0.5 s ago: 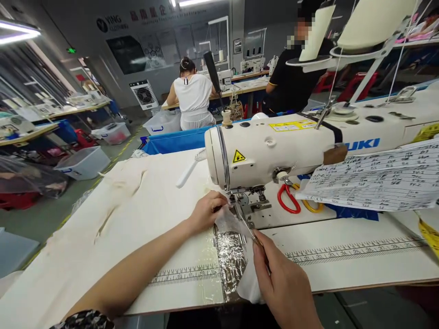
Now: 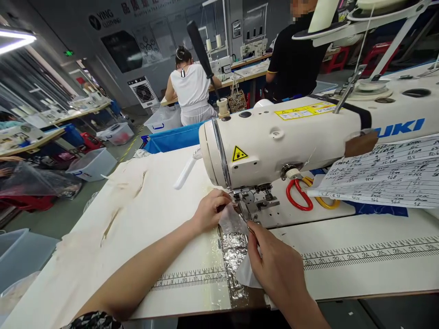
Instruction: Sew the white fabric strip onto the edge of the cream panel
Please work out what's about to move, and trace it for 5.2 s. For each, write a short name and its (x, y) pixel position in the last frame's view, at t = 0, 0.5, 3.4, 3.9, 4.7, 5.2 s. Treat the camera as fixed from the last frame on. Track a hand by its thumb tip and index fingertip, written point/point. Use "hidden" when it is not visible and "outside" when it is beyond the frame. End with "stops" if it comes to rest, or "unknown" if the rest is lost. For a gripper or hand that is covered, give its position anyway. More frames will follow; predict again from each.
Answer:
wooden-handled awl: (250, 228) (247, 227) hidden hidden (258, 241) (255, 234)
sheer cream fabric panel: (240, 240) (239, 242) (260, 293) (255, 281) (245, 261) (243, 255)
left hand: (232, 205)/(233, 208) (233, 204)/(232, 208) (230, 219)/(239, 210) (229, 214)/(240, 213) (225, 215)/(236, 208) (228, 217)/(238, 209)

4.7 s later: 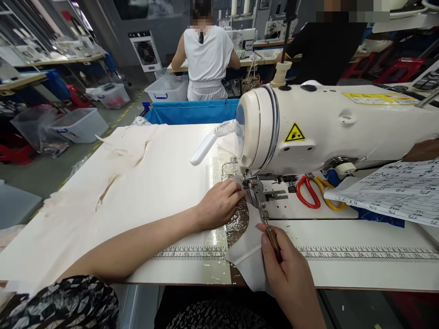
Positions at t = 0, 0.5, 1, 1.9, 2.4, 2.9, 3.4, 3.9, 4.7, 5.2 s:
wooden-handled awl: (268, 228) (266, 222) (254, 216) (262, 218) (258, 212) (257, 211) (259, 211) (257, 209) (256, 210) (268, 263)
sheer cream fabric panel: (251, 245) (249, 239) (238, 235) (242, 220) (241, 217) (241, 216) (241, 214) (241, 214) (240, 217) (249, 244)
left hand: (234, 199)/(246, 194) (237, 202)/(246, 195) (244, 206)/(245, 195) (241, 187)/(241, 192) (242, 187)/(241, 192) (243, 189)/(241, 191) (242, 188)/(240, 190) (246, 190)/(243, 190) (243, 190)/(245, 195) (244, 203)/(250, 198)
right hand: (263, 234)/(255, 227) (262, 227)/(254, 222) (248, 220)/(236, 216) (264, 225)/(259, 216) (262, 219)/(255, 209) (263, 217)/(258, 207) (265, 219)/(258, 210) (263, 218)/(259, 207) (262, 218)/(259, 207) (273, 279)/(265, 263)

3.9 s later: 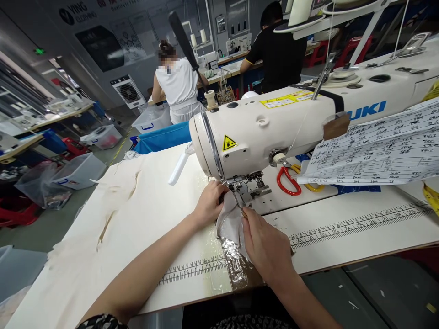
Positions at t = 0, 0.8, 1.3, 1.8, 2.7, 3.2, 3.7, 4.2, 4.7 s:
wooden-handled awl: (242, 211) (242, 212) (258, 260) (251, 254) (244, 235) (240, 226) (238, 224) (254, 233) (277, 232)
sheer cream fabric panel: (230, 219) (230, 222) (241, 247) (241, 244) (239, 243) (236, 232) (228, 223) (234, 213) (220, 197)
left hand: (231, 196)/(229, 196) (227, 196)/(231, 200) (230, 208)/(236, 202) (230, 213)/(236, 201) (234, 223)/(237, 204) (234, 221)/(236, 204) (225, 207)/(229, 197) (237, 223)/(236, 206) (236, 224)/(237, 206)
right hand: (248, 218)/(244, 209) (248, 218)/(244, 209) (263, 274)/(257, 261) (258, 268)/(251, 254) (250, 244)/(246, 238) (245, 233)/(243, 230) (241, 230)/(237, 227) (254, 245)/(250, 236) (271, 239)/(270, 241)

